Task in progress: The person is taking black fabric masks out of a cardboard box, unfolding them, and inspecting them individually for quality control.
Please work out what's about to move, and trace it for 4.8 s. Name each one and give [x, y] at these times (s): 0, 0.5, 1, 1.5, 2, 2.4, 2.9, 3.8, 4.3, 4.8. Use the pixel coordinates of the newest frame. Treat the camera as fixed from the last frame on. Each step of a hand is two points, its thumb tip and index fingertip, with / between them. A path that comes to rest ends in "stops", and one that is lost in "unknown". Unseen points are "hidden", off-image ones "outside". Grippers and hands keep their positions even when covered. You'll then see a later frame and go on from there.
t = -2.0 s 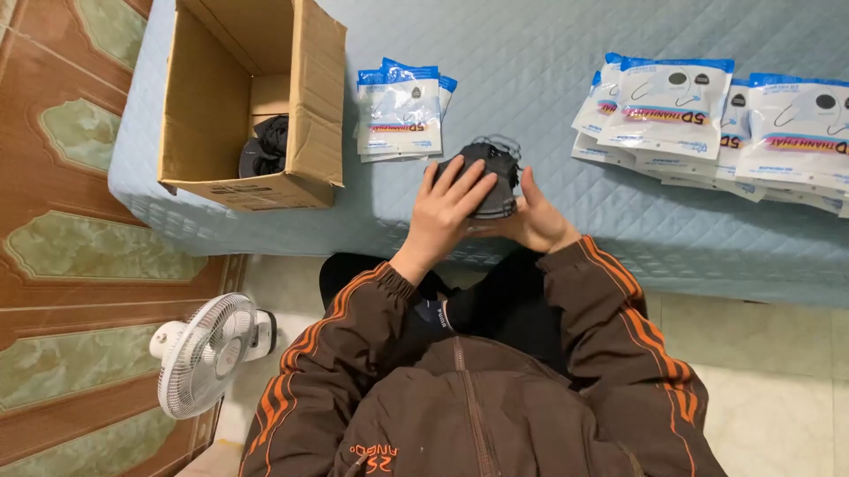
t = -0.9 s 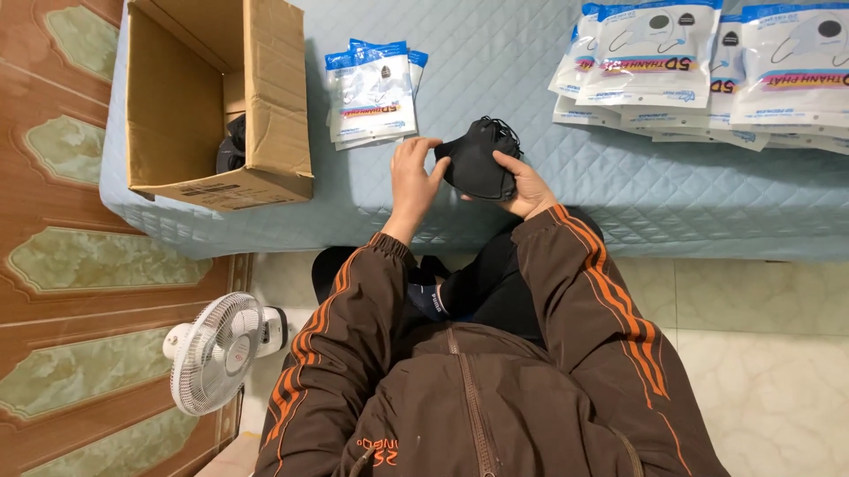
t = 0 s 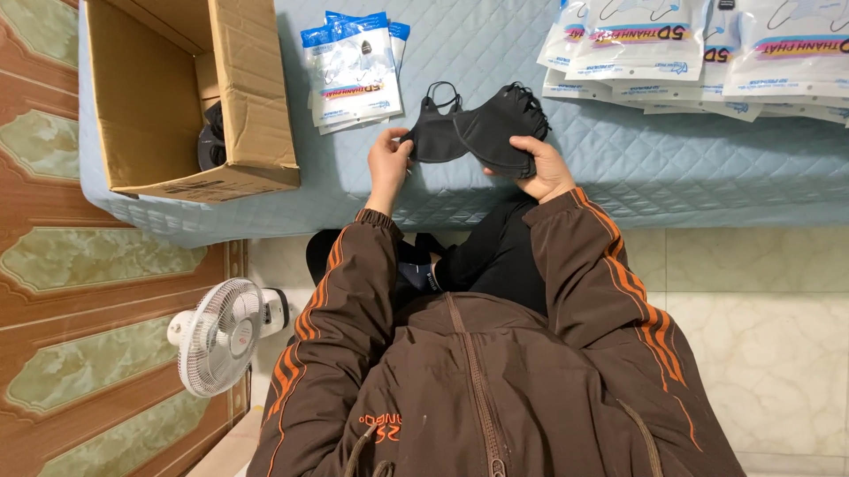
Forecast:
stack of black masks: [501, 130] [488, 141] [494, 139] [513, 126] [520, 122] [497, 132] [492, 140] [495, 135] [499, 136] [521, 117]
black fabric mask: [435, 133] [413, 117] [413, 117] [413, 117] hidden hidden hidden hidden hidden hidden
black fabric mask: hidden hidden [418, 109] [381, 58] [419, 121] [413, 115] [414, 97] stops
black fabric mask: hidden hidden hidden hidden hidden hidden hidden hidden [467, 123] [426, 89]
left hand: [409, 144]/[407, 134] [417, 137]/[410, 128] [445, 144]/[442, 132] [413, 106]/[416, 98] [408, 138]/[409, 131] [420, 143]/[414, 134] [452, 164]/[431, 122] [457, 142]/[443, 113] [444, 142]/[446, 128] [405, 115]/[405, 99]
right hand: [511, 138]/[499, 126] [495, 161]/[485, 132] [497, 158]/[491, 132] [507, 147]/[497, 127] [527, 138]/[525, 119] [503, 152]/[501, 127] [498, 159]/[495, 136] [503, 159]/[501, 131] [500, 160]/[498, 132] [528, 138]/[520, 129]

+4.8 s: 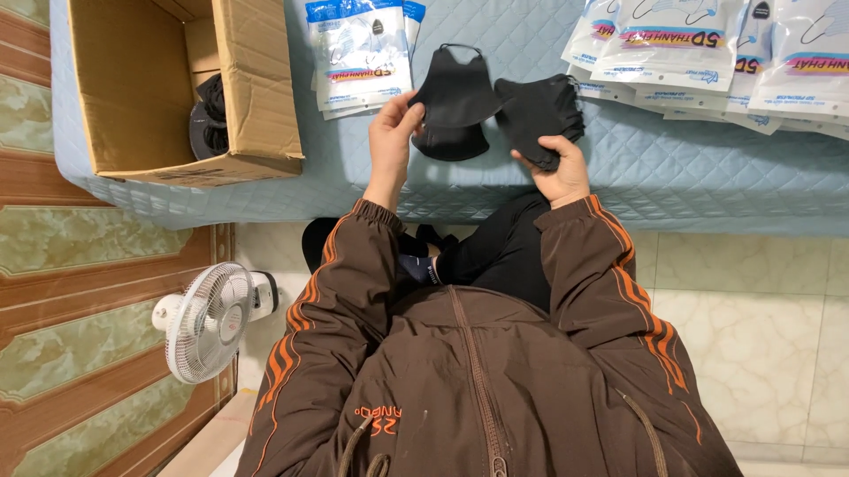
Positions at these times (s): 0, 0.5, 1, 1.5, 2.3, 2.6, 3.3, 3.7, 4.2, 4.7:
stack of black masks: [539, 118] [521, 129] [507, 140] [515, 136] [514, 135] [530, 127] [522, 128] [501, 144] [513, 130] [506, 135]
black fabric mask: [455, 93] [450, 129] [452, 113] [452, 113] [452, 113] [452, 113] hidden hidden hidden hidden
black fabric mask: hidden hidden hidden hidden [491, 143] [483, 141] [453, 132] [452, 121] stops
left hand: [419, 109]/[420, 92] [427, 144]/[424, 126] [463, 165]/[448, 110] [465, 161]/[449, 120] [461, 146]/[458, 120] [453, 144]/[456, 134] [426, 140]/[427, 126] [461, 172]/[437, 111] [460, 163]/[432, 112] [462, 142]/[451, 116]
right hand: [544, 140]/[537, 130] [529, 152]/[526, 128] [519, 163]/[514, 134] [528, 157]/[524, 131] [515, 156]/[519, 124] [522, 147]/[526, 122] [528, 145]/[526, 126] [506, 161]/[503, 136] [525, 142]/[517, 123] [512, 157]/[511, 131]

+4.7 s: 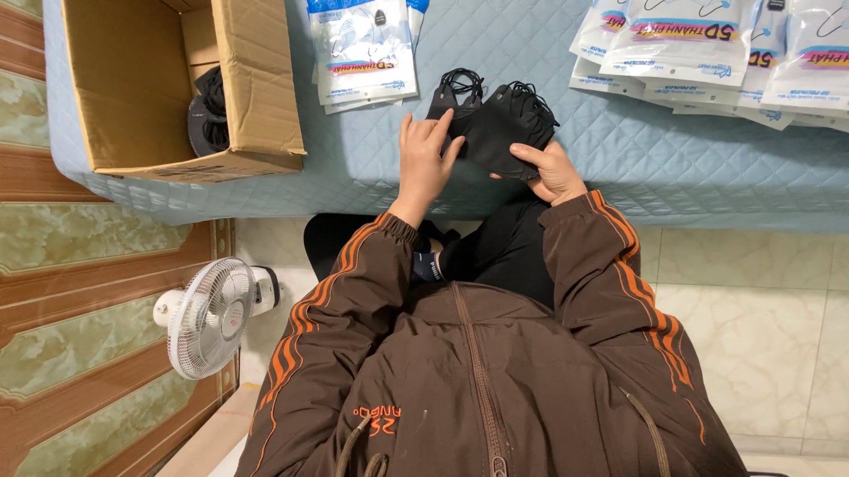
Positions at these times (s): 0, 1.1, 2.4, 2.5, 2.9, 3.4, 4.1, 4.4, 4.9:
stack of black masks: [508, 130] [526, 120] [534, 116] [539, 116] [515, 129] [512, 129] [508, 134] [511, 129] [539, 110]
black fabric mask: hidden [452, 124] [452, 144] hidden hidden hidden hidden hidden hidden
black fabric mask: hidden hidden [448, 91] [450, 118] [457, 111] [457, 111] [457, 111] [457, 111] hidden
black fabric mask: hidden hidden hidden hidden hidden hidden [495, 135] [488, 134] [452, 117]
left hand: [463, 137]/[452, 110] [415, 135]/[417, 124] [411, 108]/[410, 92] [420, 127]/[415, 113] [437, 141]/[418, 108] [456, 161]/[428, 96] [470, 134]/[460, 113] [451, 136]/[454, 122] [418, 134]/[417, 121]
right hand: [514, 152]/[513, 125] [543, 135]/[533, 118] [536, 132]/[528, 121] [538, 130]/[540, 113] [520, 147]/[519, 122] [522, 145]/[517, 121] [508, 153]/[508, 124] [514, 142]/[515, 118] [544, 126]/[543, 112]

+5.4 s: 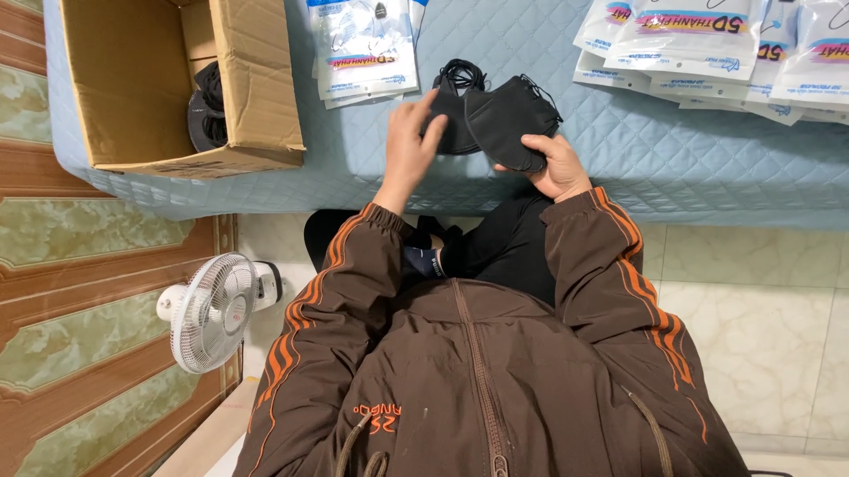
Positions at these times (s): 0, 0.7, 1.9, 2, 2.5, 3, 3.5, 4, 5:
stack of black masks: [512, 122] [510, 128] [536, 104] [529, 106] [505, 125] [508, 129] [537, 114] [509, 123] [511, 125]
black fabric mask: hidden [492, 133] [450, 113] [450, 114] [450, 94] [450, 94] hidden hidden hidden
black fabric mask: hidden hidden hidden hidden hidden [486, 135] [453, 111] stops
left hand: [443, 119]/[435, 91] [457, 127]/[452, 110] [410, 123]/[409, 119] [411, 126]/[409, 120] [448, 114]/[444, 101] [452, 133]/[452, 122] [416, 119]/[414, 109] [450, 144]/[419, 84] [476, 137]/[470, 106]
right hand: [523, 139]/[517, 116] [512, 149]/[512, 123] [540, 125]/[548, 104] [535, 130]/[541, 109] [512, 150]/[514, 122] [506, 150]/[508, 124] [527, 126]/[533, 104] [510, 146]/[512, 121] [517, 135]/[517, 111]

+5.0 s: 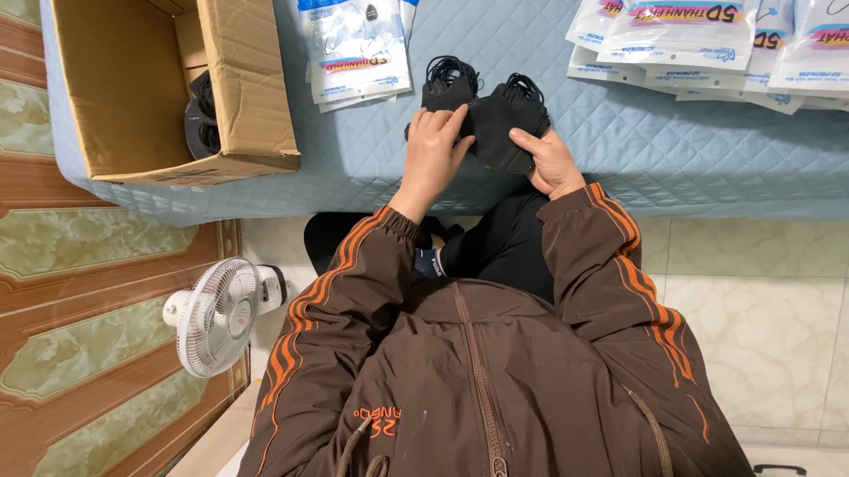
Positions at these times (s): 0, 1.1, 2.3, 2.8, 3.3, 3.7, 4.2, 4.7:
stack of black masks: [508, 125] [531, 120] [513, 122] [514, 122] [532, 113] [530, 107] [518, 114] [511, 125]
black fabric mask: hidden [480, 105] [445, 98] [445, 98] [445, 98] hidden hidden hidden
black fabric mask: hidden hidden hidden [496, 119] [471, 103] [449, 111] stops
left hand: [472, 137]/[466, 107] [442, 107]/[444, 98] [471, 132]/[465, 99] [472, 138]/[473, 120] [431, 109]/[431, 92] [416, 127]/[413, 111] [430, 121]/[418, 99] [463, 135]/[464, 127]
right hand: [514, 135]/[513, 111] [524, 125]/[526, 106] [513, 141]/[520, 110] [507, 139]/[514, 112] [523, 125]/[532, 102] [535, 120]/[544, 97] [520, 130]/[531, 101] [508, 139]/[516, 110]

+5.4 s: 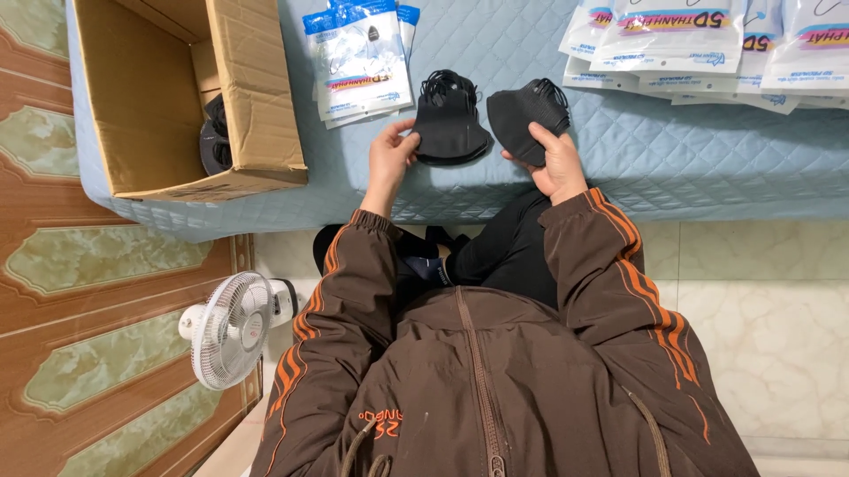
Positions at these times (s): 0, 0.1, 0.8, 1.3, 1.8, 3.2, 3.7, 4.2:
stack of black masks: [527, 121] [523, 125] [500, 135] [513, 133] [507, 141] [530, 131] [511, 132] [509, 134]
left hand: [415, 136]/[413, 122] [418, 141]/[416, 126] [457, 168]/[425, 106] [458, 169]/[422, 107] [456, 167]/[428, 103] [459, 166]/[454, 128] [484, 146]/[466, 106] [472, 146]/[471, 131]
right hand: [530, 121]/[531, 112] [524, 127]/[525, 117] [504, 138]/[507, 119] [512, 142]/[518, 116] [511, 150]/[510, 124] [549, 121]/[532, 112] [527, 130]/[520, 114] [520, 132]/[517, 119]

